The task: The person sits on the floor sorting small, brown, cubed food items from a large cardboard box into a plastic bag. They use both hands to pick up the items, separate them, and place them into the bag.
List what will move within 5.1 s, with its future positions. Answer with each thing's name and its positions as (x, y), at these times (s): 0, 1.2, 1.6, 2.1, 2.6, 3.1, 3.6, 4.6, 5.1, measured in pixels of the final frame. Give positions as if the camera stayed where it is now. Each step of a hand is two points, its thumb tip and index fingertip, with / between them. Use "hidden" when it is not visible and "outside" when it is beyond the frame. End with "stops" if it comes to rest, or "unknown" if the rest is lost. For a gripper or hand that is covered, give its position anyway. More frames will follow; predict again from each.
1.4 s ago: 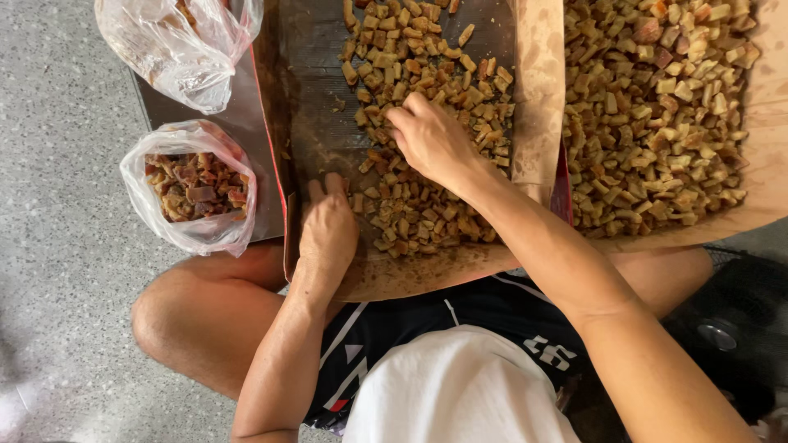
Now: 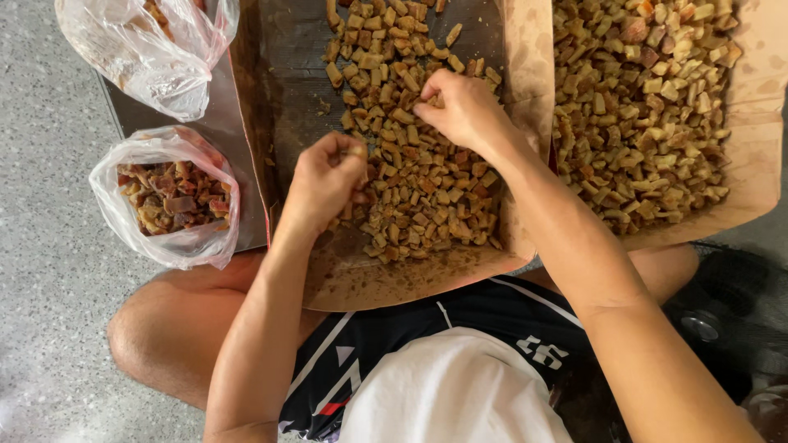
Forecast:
handful of brown food cubes: hidden hidden hidden hidden (305, 184) (309, 178) (366, 188) (649, 89) hidden
handful of brown food cubes: hidden hidden hidden hidden hidden (378, 157) (373, 189) (657, 93) hidden
left hand: (356, 157)/(362, 157) (341, 137)/(328, 127) (330, 163)/(324, 190) (340, 167)/(325, 180) (281, 155)/(304, 154) (258, 158)/(299, 135) (330, 177)/(347, 170) (397, 247)/(394, 211) (390, 212)/(387, 188)
right hand: (425, 115)/(434, 110) (357, 118)/(352, 107) (347, 118)/(356, 108) (344, 132)/(356, 129) (333, 158)/(347, 159) (384, 130)/(351, 129) (382, 159)/(347, 155) (647, 79)/(659, 65) (461, 246)/(442, 197)

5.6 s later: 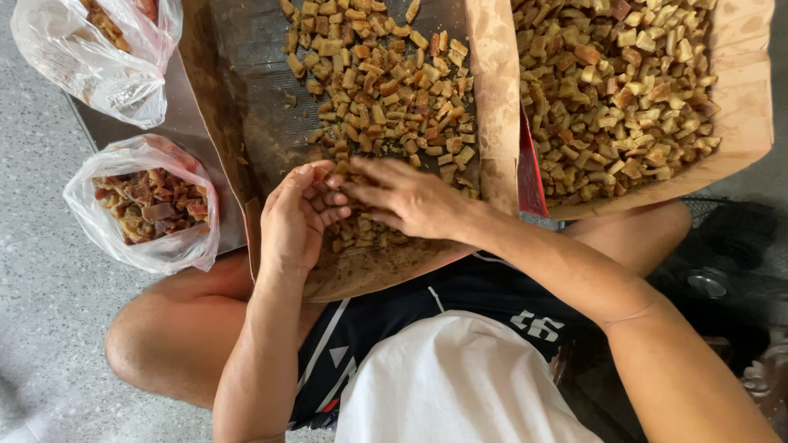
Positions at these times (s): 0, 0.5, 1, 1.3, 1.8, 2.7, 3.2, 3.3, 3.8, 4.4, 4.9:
handful of brown food cubes: (343, 197) (328, 193) (311, 189) (313, 192) (319, 190) (331, 199) (325, 193) stops
left hand: (301, 170)/(327, 166) (278, 171)/(300, 162) (296, 187)/(304, 170) (304, 182)/(311, 169) (309, 180)/(316, 168) (321, 169)/(343, 172) (309, 166)/(334, 166) stops
right hand: (372, 216)/(342, 189) (349, 188)/(309, 128) (461, 66)/(440, 43) (425, 61)/(431, 50) (413, 57)/(423, 37) (383, 116)/(382, 69) (417, 75)/(405, 51) (423, 59)/(415, 42) (430, 89)/(431, 74) (437, 88)/(435, 69) (422, 106)/(425, 83)

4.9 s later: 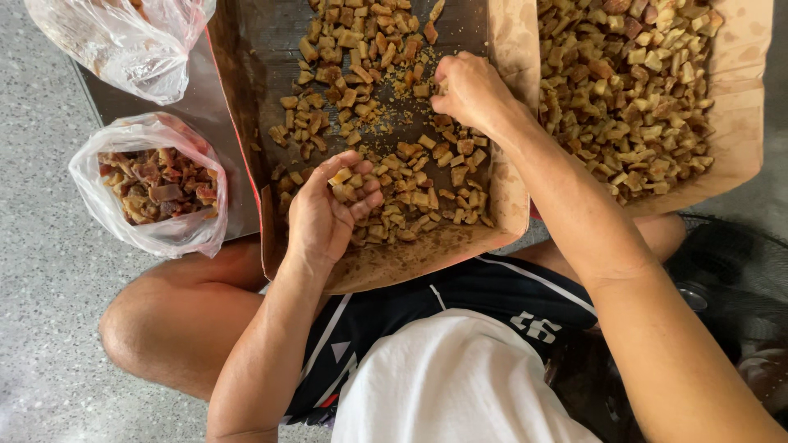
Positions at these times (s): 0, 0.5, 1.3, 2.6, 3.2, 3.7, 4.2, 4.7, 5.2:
handful of brown food cubes: (346, 185) (374, 183) (639, 86) hidden hidden hidden hidden hidden hidden
left hand: (331, 161)/(353, 157) (345, 179)/(364, 167) (352, 168)/(354, 163) (351, 191)/(349, 167) (356, 188)/(349, 189) (334, 171)/(316, 127) (341, 167)/(326, 151) (313, 161)/(326, 144) (315, 154)/(323, 146)
right hand: (439, 104)/(444, 81) (384, 157)/(369, 162) (613, 76)/(625, 66) (374, 129)/(361, 115) (348, 116)/(329, 105) (382, 95)/(375, 106) (333, 78)/(355, 64) (368, 83)/(362, 62) (362, 92)/(360, 88)

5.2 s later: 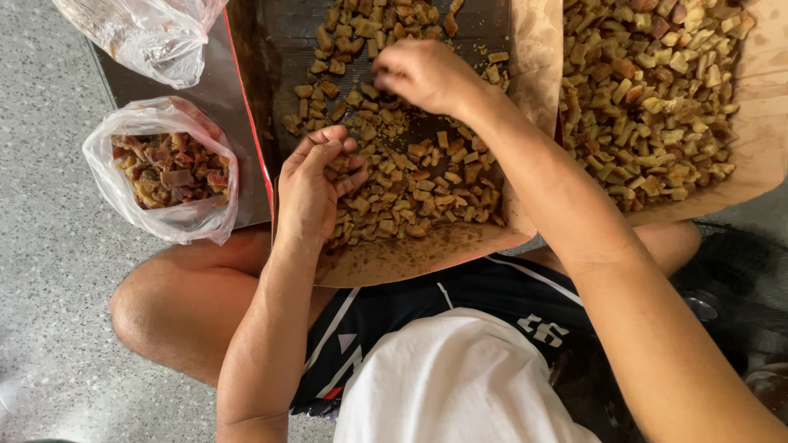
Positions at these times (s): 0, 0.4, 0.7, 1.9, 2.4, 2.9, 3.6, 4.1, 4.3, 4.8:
handful of brown food cubes: hidden (451, 57) (426, 94) hidden hidden hidden hidden hidden hidden hidden
handful of brown food cubes: hidden hidden hidden hidden hidden hidden hidden (354, 98) (330, 96) hidden
left hand: (331, 142)/(340, 135) (335, 145)/(347, 137) (341, 148)/(346, 116) (343, 145)/(344, 128) (366, 159)/(371, 150) (364, 160)/(371, 149) (376, 182)/(376, 177) (373, 180)/(370, 174) (373, 180)/(369, 175) (385, 192)/(378, 191)
right hand: (380, 83)/(378, 79) (461, 22)/(437, 33) (440, 45)/(406, 71) (612, 74)/(630, 49) (440, 88)/(442, 77) (427, 81)/(424, 73) (400, 84)/(390, 74) (348, 87)/(351, 88) (309, 85)/(312, 90) (304, 138)/(298, 134)

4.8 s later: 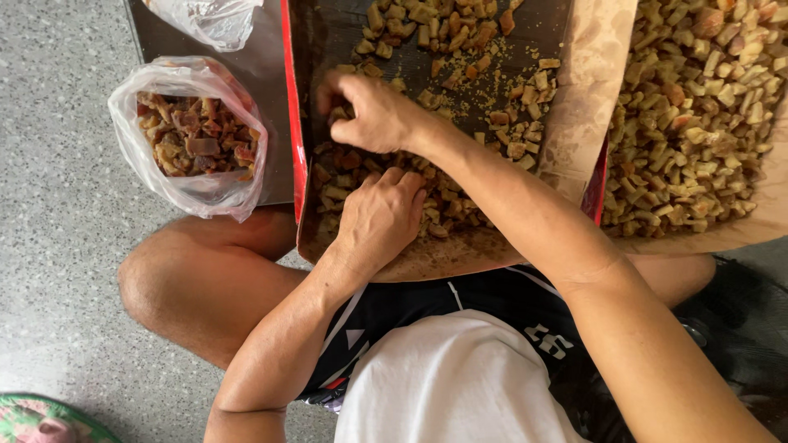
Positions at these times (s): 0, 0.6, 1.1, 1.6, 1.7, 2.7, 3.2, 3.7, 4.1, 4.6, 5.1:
handful of brown food cubes: hidden hidden hidden hidden hidden hidden hidden hidden (534, 20) (531, 35) (519, 46)
left hand: (417, 193)/(410, 191) (414, 205)/(409, 198) (406, 193)/(400, 194) (407, 161)/(402, 130) (407, 158)/(406, 135) (410, 165)/(411, 149) (407, 169)/(410, 155) (411, 167)/(413, 153) (412, 174)/(414, 161) (419, 176)/(421, 160) (420, 176)/(423, 162)
right hand: (337, 126)/(331, 121) (338, 151)/(324, 140) (358, 154)/(356, 148) (422, 136)/(405, 136) (433, 137)/(408, 142) (668, 62)/(679, 33) (387, 141)/(380, 92) (492, 14)/outside (535, 6)/outside (526, 22)/(515, 22) (482, 59)/(489, 57)

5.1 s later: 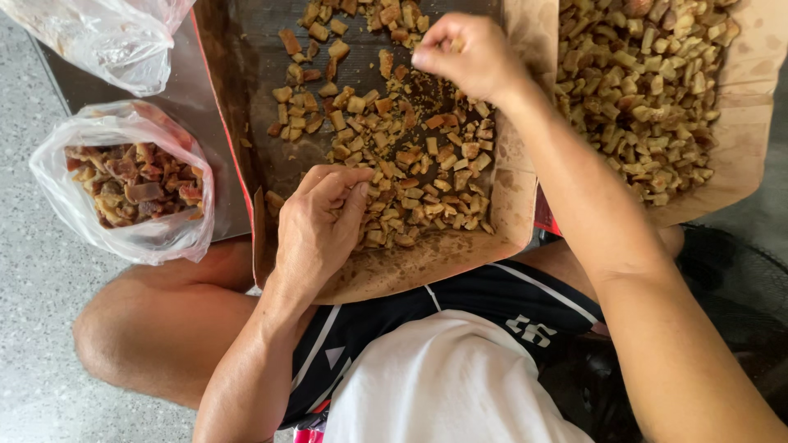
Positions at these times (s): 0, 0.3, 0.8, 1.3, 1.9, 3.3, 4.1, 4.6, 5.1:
handful of brown food cubes: (453, 44) (429, 46) (431, 34) hidden hidden hidden hidden hidden hidden
right hand: (419, 61)/(426, 58) (412, 5)/(411, 33) (430, 5)/(415, 25) (404, 74)/(404, 67) (586, 53)/(591, 47) (369, 181)/(354, 157) (379, 39)/(382, 16) unknown

